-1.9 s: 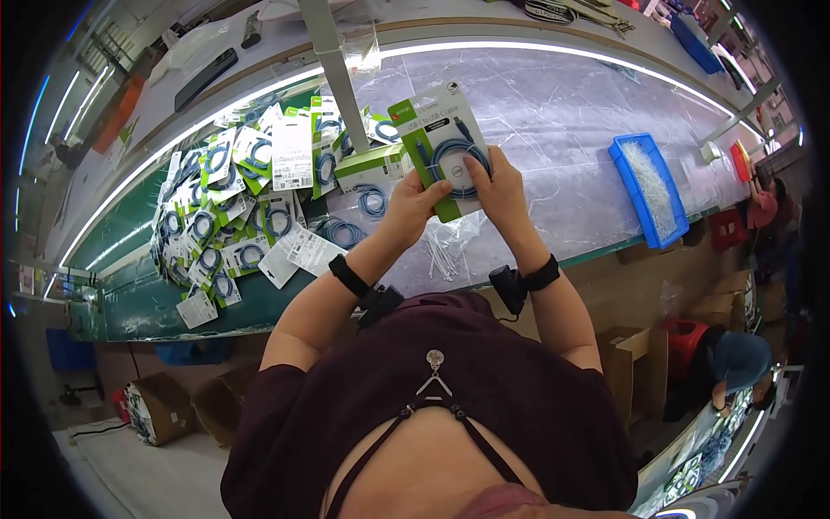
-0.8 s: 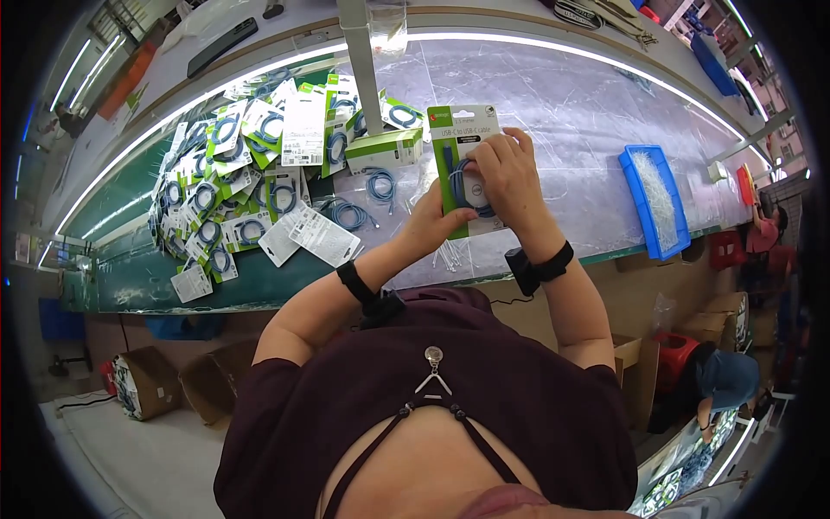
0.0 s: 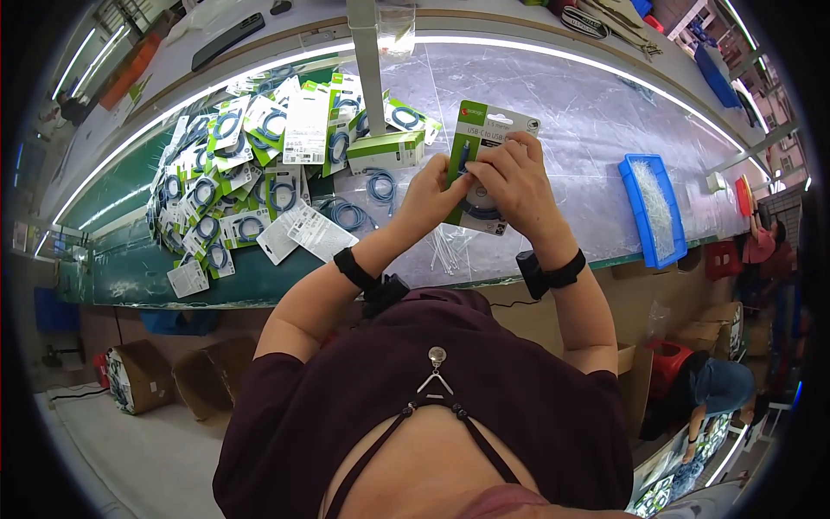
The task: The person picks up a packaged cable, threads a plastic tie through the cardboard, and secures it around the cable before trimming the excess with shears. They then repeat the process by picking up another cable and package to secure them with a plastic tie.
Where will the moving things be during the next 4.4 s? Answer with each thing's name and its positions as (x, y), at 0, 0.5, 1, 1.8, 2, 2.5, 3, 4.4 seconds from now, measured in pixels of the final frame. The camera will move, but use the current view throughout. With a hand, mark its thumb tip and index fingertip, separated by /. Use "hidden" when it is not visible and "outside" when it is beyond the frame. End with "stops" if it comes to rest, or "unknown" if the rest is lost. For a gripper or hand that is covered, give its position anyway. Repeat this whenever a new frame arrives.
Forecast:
green and white card with coiled blue cable: (488, 167) (487, 163) (495, 179) (481, 157) (482, 166) (480, 181) (481, 167) (483, 141)
left hand: (469, 180)/(458, 173) (464, 174)/(450, 171) (472, 191)/(458, 180) (457, 165)/(455, 159) (458, 166)/(461, 164) (452, 171)/(459, 177) (465, 190)/(466, 182) (471, 193)/(462, 168)
right hand: (486, 178)/(476, 166) (514, 157)/(515, 137) (493, 181)/(485, 171) (521, 178)/(529, 151) (539, 173)/(548, 143) (502, 222)/(490, 208) (504, 209)/(498, 195) (468, 180)/(481, 180)

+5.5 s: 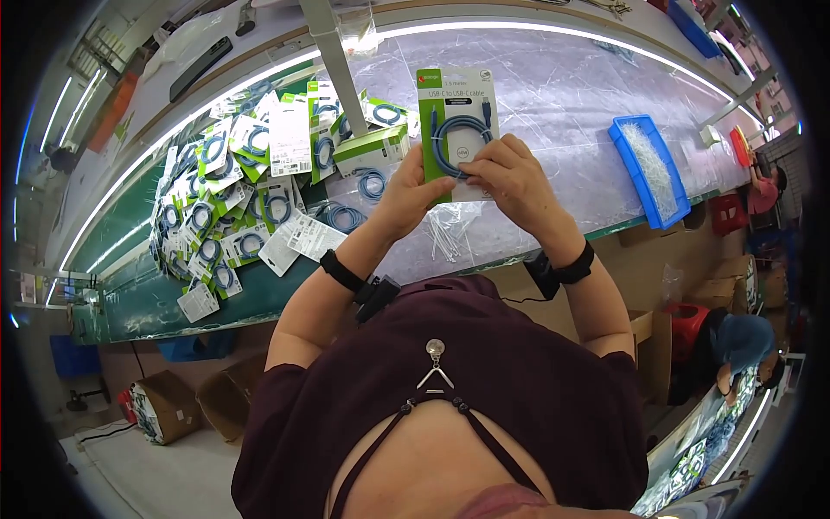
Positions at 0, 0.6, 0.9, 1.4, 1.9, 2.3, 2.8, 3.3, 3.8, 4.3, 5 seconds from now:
green and white card with coiled blue cable: (459, 135) (457, 140) (452, 143) (453, 136) (454, 143) (409, 134) (349, 226) (364, 218) (393, 166) (396, 128) (395, 129)
thin white plastic tie: hidden hidden hidden hidden hidden hidden (448, 232) (453, 230) (470, 192) (446, 173) (428, 175)
left hand: (450, 180)/(447, 146) (453, 178)/(443, 152) (443, 175)/(438, 157) (444, 174)/(437, 150) (446, 179)/(442, 155) (417, 166)/(412, 149) (351, 243)/(347, 235) (363, 236)/(360, 226) (380, 179)/(399, 180) (385, 165)/(395, 161) (383, 169)/(395, 165)
right hand: (478, 182)/(468, 166) (486, 184)/(477, 173) (481, 195)/(474, 185) (482, 178)/(480, 149) (474, 184)/(470, 170) (472, 149)/(476, 139) (449, 229)/(454, 226) (454, 234)/(459, 232) (478, 196)/(477, 193) (461, 183)/(462, 177) unknown

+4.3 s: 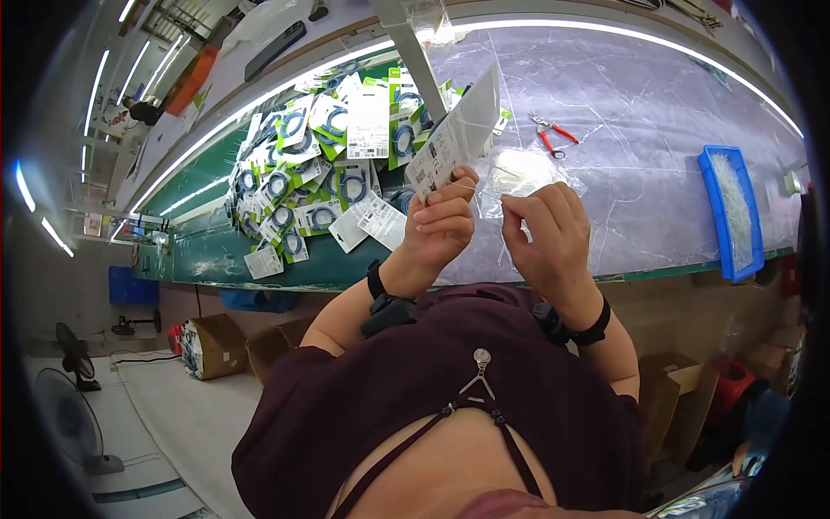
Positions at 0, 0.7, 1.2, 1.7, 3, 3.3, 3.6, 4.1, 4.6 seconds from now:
green and white card with coiled blue cable: (456, 138) (455, 139) (461, 143) (490, 140) (466, 127) (571, 234) (570, 246) (571, 258) (567, 256)
thin white plastic tie: (501, 196) (482, 195) (470, 194) hidden (488, 195) (492, 195) (486, 183) hidden hidden
left hand: (442, 176)/(452, 173) (440, 179)/(452, 177) (440, 178)/(458, 179) (475, 172)/(488, 152) (473, 205)/(463, 170) (478, 224)/(479, 208) (470, 223)/(471, 208) (464, 227)/(475, 222) (467, 228)/(484, 216)

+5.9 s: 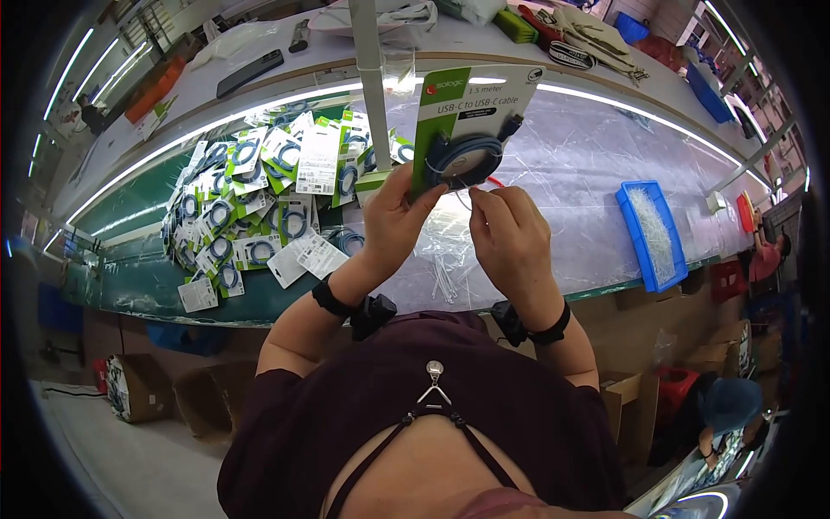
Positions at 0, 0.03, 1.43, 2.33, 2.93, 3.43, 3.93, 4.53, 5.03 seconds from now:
green and white card with coiled blue cable: (469, 130) (472, 132) (477, 154) (462, 154) (465, 169) (544, 234) (539, 246) (476, 208) (406, 162)
thin white plastic tie: (462, 199) (462, 198) (456, 206) (461, 218) hidden hidden hidden hidden hidden
left hand: (440, 189)/(431, 165) (440, 189)/(430, 165) (435, 199)/(430, 174) (441, 203)/(445, 176) (445, 219)/(450, 185) (519, 250)/(536, 238) (512, 262)/(521, 251) (462, 236)/(466, 215) (404, 204)/(393, 185)
right hand: (480, 205)/(479, 196) (480, 205)/(478, 196) (468, 192)/(467, 184) (464, 199)/(484, 181) (484, 221)/(499, 202) (539, 266)/(550, 257) (523, 286)/(534, 262) (485, 239)/(485, 225) (427, 178)/(422, 177)

